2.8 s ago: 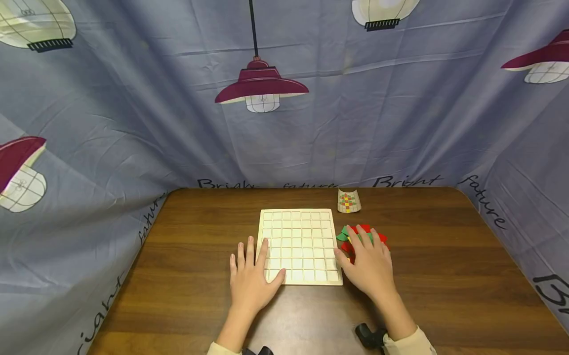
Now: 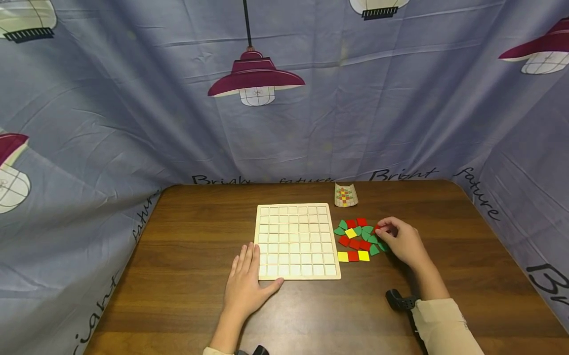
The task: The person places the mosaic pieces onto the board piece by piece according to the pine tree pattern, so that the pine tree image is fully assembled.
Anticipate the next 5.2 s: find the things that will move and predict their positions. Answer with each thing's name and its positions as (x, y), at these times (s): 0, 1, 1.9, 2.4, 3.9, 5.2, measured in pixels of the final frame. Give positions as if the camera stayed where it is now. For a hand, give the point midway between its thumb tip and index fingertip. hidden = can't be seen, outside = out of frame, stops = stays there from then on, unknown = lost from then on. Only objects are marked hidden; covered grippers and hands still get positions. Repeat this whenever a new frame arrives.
red triangle mosaic piece: (377, 229) (294, 206) (291, 211) stops
right hand: (384, 230) (299, 207) (296, 211) (296, 214) (332, 219) (348, 224)

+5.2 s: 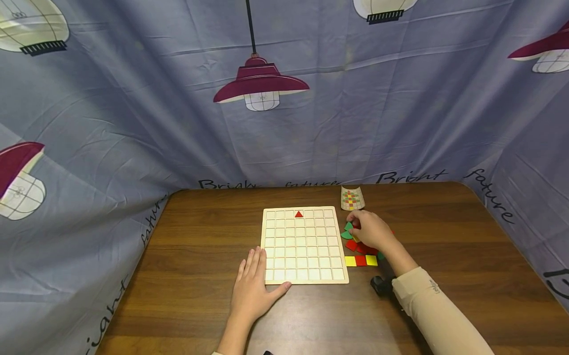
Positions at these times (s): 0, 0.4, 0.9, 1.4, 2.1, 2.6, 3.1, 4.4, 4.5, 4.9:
green quarter-circle mosaic piece: (349, 227) (348, 226) (340, 219) (302, 220) (291, 220) stops
right hand: (355, 228) (352, 227) (343, 221) (306, 221) (293, 224) stops

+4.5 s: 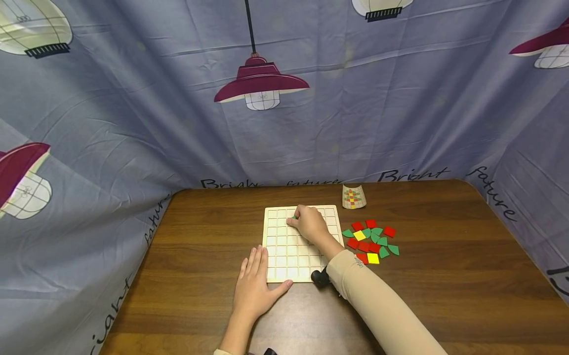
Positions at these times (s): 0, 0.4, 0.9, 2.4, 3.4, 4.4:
right hand: (297, 222) (298, 225) (296, 226) (327, 222) (374, 223) (371, 223)

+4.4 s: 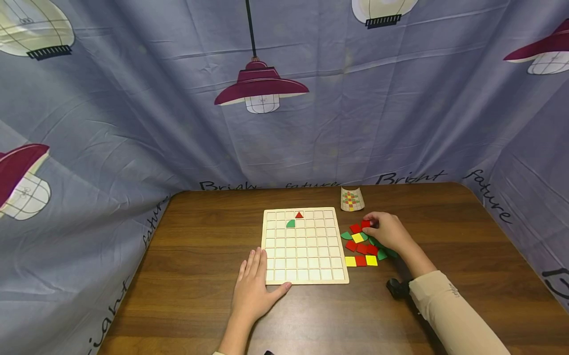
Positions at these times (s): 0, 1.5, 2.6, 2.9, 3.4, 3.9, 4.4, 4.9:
red square mosaic piece: (366, 224) (301, 219) stops
right hand: (369, 225) (304, 222) (303, 224) (303, 224) (303, 224) (303, 224) (303, 226) (310, 222)

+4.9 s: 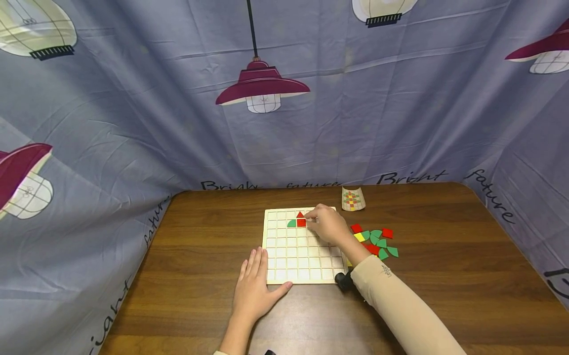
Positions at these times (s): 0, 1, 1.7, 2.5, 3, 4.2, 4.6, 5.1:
green quarter-circle mosaic piece: (348, 235) (348, 235) (347, 235) (335, 224) (322, 221) (312, 215) (312, 216) (312, 220)
right hand: (311, 222) (352, 233) (353, 237) (337, 229) (326, 223) (315, 218) (315, 220) (317, 225)

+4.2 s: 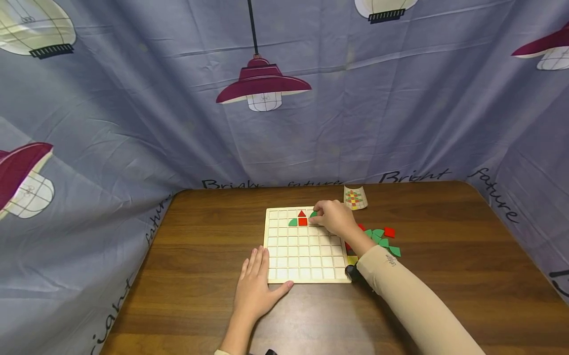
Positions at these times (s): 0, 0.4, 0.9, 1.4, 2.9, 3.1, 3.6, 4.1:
right hand: (317, 218) (316, 219) (318, 224) (317, 226) (319, 227) (323, 223) (350, 211) (382, 223)

